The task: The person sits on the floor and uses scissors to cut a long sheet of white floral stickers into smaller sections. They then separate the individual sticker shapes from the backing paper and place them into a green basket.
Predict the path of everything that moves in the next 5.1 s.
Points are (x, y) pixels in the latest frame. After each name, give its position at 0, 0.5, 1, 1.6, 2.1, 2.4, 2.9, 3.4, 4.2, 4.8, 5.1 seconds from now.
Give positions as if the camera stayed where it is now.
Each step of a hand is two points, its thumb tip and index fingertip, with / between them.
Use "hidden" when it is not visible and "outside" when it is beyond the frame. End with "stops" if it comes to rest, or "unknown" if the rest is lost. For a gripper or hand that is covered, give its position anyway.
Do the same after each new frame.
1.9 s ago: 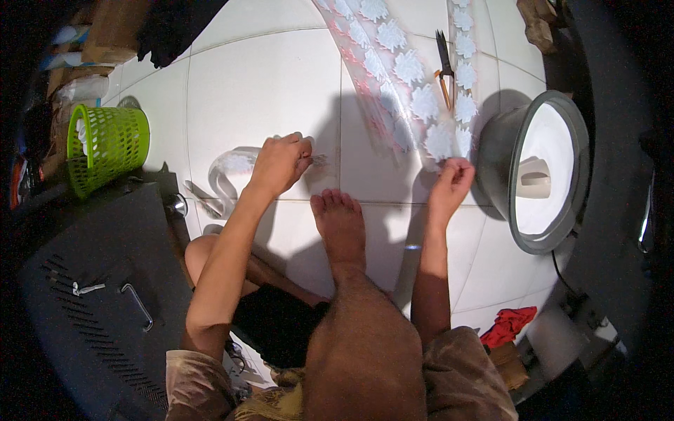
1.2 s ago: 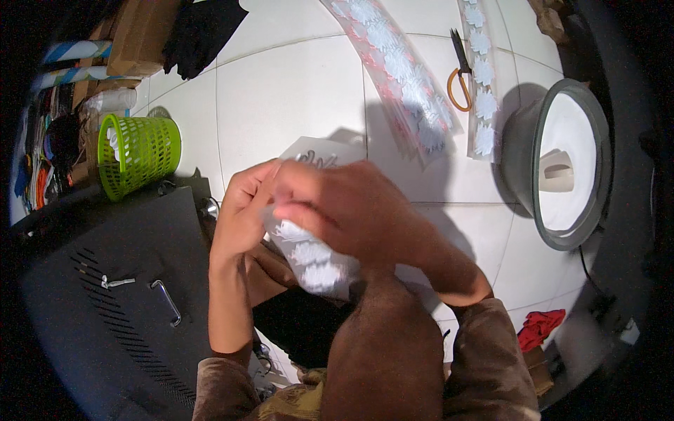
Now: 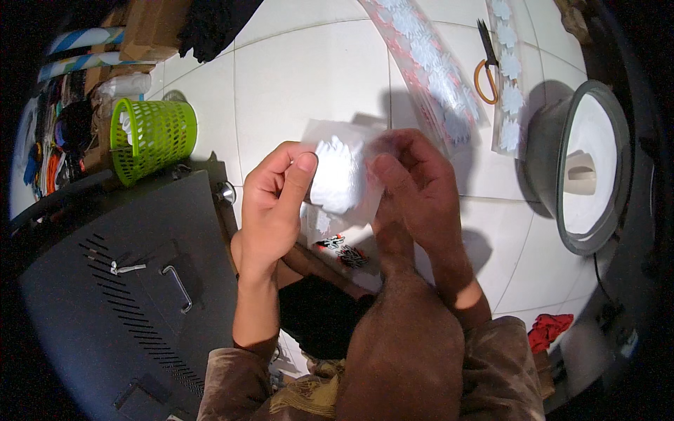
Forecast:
long floral sticker strip: (339, 174) (339, 186) (339, 186) (338, 185) (345, 183) (348, 182) (350, 184) (317, 181) (306, 171) (289, 145) (291, 135)
long floral sticker strip: (423, 61) (423, 61) (423, 61) (423, 61) (423, 61) (423, 61) (423, 61) (435, 65) (453, 58) (406, 50) (358, 154)
left hand: (309, 156)/(327, 156) (301, 158)/(314, 172) (299, 157)/(314, 175) (300, 157)/(315, 170) (311, 164)/(320, 184) (310, 171)/(317, 194) (312, 174)/(321, 189) (290, 174)/(299, 189) (277, 161)/(284, 181) (260, 143)/(273, 159) (263, 134)/(276, 150)
right hand: (379, 155)/(376, 149) (374, 153)/(375, 165) (375, 150)/(378, 169) (374, 147)/(375, 167) (395, 137)/(392, 147) (407, 131)/(403, 141) (402, 136)/(398, 146) (468, 136)/(477, 133) (515, 122)/(515, 111) (449, 119)/(453, 123) (352, 245)/(355, 235)

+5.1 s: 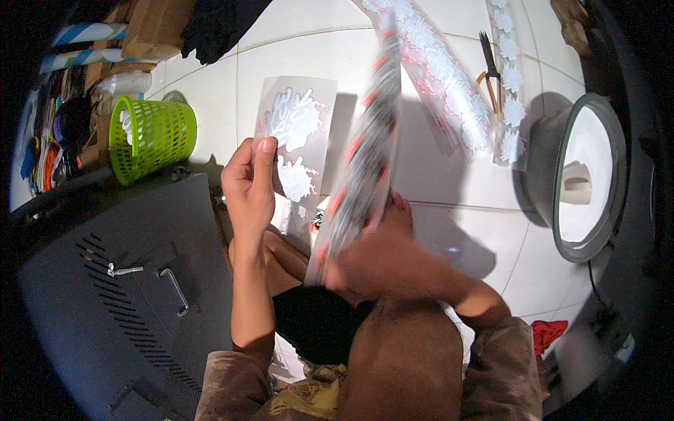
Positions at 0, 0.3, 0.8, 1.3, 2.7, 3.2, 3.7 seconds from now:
long floral sticker strip: (296, 142) (337, 123) (334, 191) (342, 177) (347, 171) stops
long floral sticker strip: (363, 163) (309, 228) hidden hidden hidden hidden hidden
left hand: (268, 140)/(280, 157) (301, 162)/(313, 164) (297, 161)/(326, 157) (293, 152)/(328, 162) (318, 170)/(335, 176) stops
right hand: (353, 252)/(356, 243) (312, 187)/(324, 175) (373, 115)/(380, 111) (375, 121)/(382, 116) (378, 118)/(382, 121) stops

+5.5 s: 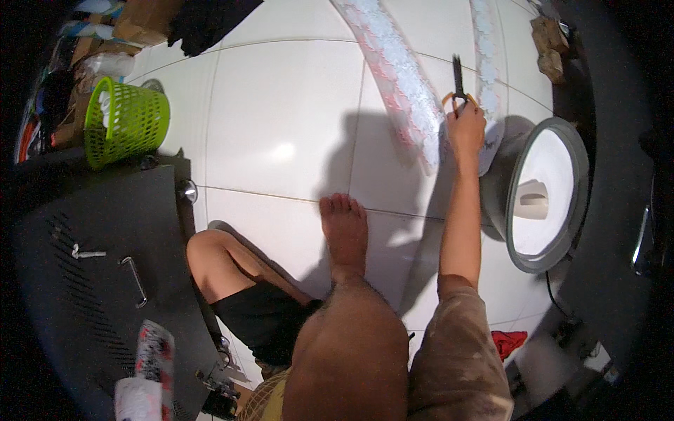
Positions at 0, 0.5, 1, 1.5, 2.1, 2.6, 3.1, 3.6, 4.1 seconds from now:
orange-handled scissors: (459, 95) (463, 124) (355, 229) (335, 221) (332, 219) (330, 214) (333, 218) (338, 199) (337, 202)
long floral sticker strip: (145, 384) (259, 207) (285, 199) (285, 192) (287, 198) (289, 194) (280, 209) (297, 202) (297, 214)
left hand: outside (240, 205)/(233, 222) (283, 179)/(281, 190) (269, 179)/(266, 193) (274, 183)/(274, 194) (277, 178)/(278, 192) (280, 186)/(282, 198) (308, 183)/(309, 193) (312, 198)/(311, 208)
right hand: (456, 113)/(470, 103) (450, 140)/(456, 137) (354, 256)/(352, 224) (334, 251)/(340, 224) (332, 248)/(339, 231) (329, 246)/(334, 229) (335, 249)/(339, 230) (338, 220)/(337, 214) (337, 218)/(334, 218)

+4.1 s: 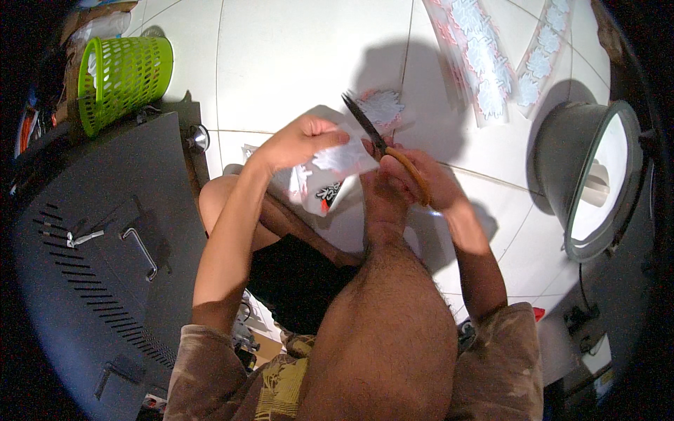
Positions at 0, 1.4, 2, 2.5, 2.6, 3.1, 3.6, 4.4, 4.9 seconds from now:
orange-handled scissors: (382, 147) (419, 126) (376, 177) (377, 176) (378, 176) (378, 176) (377, 166) (392, 169) (392, 149)
long floral sticker strip: (329, 160) (325, 160) (315, 139) (315, 140) (315, 140) (325, 151) (329, 140) (332, 144) (342, 147)
left hand: (348, 140)/(347, 152) (295, 150)/(296, 161) (283, 129)/(276, 148) (284, 127)/(277, 146) (286, 128)/(281, 147) (301, 135)/(299, 153) (303, 122)/(309, 136) (327, 124)/(331, 138) (349, 126)/(352, 140)
right hand: (381, 168)/(375, 167) (401, 154)/(397, 142) (378, 222)/(376, 176) (375, 217)/(375, 179) (376, 218)/(376, 181) (374, 218)/(381, 187) (377, 213)/(377, 187) (390, 197)/(388, 176) (388, 170)/(386, 163)

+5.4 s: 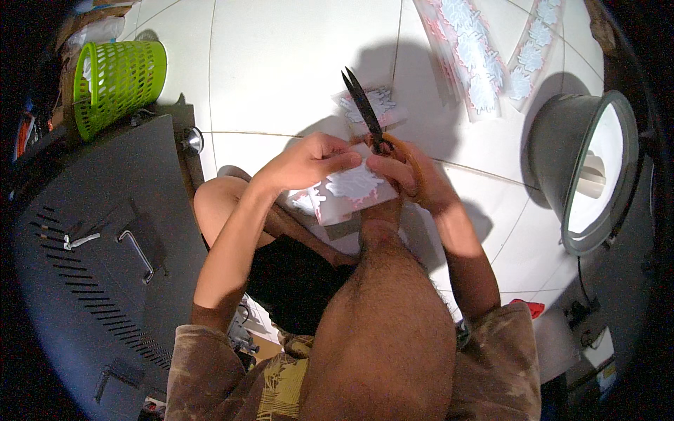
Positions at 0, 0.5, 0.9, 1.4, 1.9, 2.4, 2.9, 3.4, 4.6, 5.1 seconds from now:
orange-handled scissors: (377, 135) (411, 126) (427, 117) (391, 180) (388, 178) (388, 180) (383, 167) (385, 163) (380, 143) (382, 151)
long floral sticker strip: (348, 187) (344, 179) (307, 144) (301, 138) (306, 140) (317, 163) (316, 147) (318, 144) (327, 145) (349, 199)
left hand: (355, 158)/(352, 166) (326, 167)/(323, 175) (282, 140)/(280, 151) (270, 133)/(268, 145) (278, 134)/(274, 145) (302, 144)/(296, 152) (301, 122)/(297, 139) (305, 118)/(304, 136) (336, 127)/(338, 135) (359, 178)/(353, 182)
right hand: (372, 162)/(364, 158) (397, 151)/(383, 136) (424, 139)/(406, 138) (388, 226)/(387, 174) (387, 226)/(381, 174) (392, 238)/(379, 181) (389, 212)/(378, 182) (385, 210)/(371, 163) (376, 160)/(379, 160) (371, 175)/(363, 157)

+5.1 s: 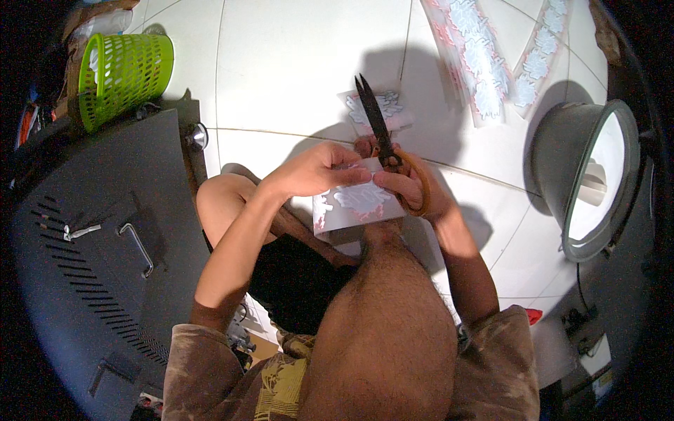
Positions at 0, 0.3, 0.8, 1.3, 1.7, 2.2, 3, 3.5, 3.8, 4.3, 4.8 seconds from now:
orange-handled scissors: (388, 153) (409, 138) (436, 131) (440, 162) (398, 181) (399, 178) (389, 176) (388, 164) (389, 165) (394, 174) (401, 167)
long floral sticker strip: (353, 200) (348, 186) (341, 179) (308, 130) (317, 132) (317, 130) (321, 147) (325, 133) (325, 137) (317, 150) (338, 154)
left hand: (364, 179)/(357, 183) (342, 172)/(336, 176) (318, 171)/(314, 176) (276, 126)/(274, 134) (292, 119)/(287, 131) (293, 117)/(284, 134) (303, 129)/(299, 144) (307, 115)/(304, 133) (309, 119)/(307, 134) (307, 128)/(305, 139) (337, 137)/(335, 146)
right hand: (376, 176)/(368, 158) (394, 162)/(385, 144) (416, 152)/(422, 155) (433, 197)/(418, 157) (389, 229)/(391, 172) (393, 231)/(391, 168) (384, 224)/(378, 175) (397, 213)/(383, 183) (386, 216)/(383, 173) (392, 223)/(390, 184) (398, 200)/(390, 160)

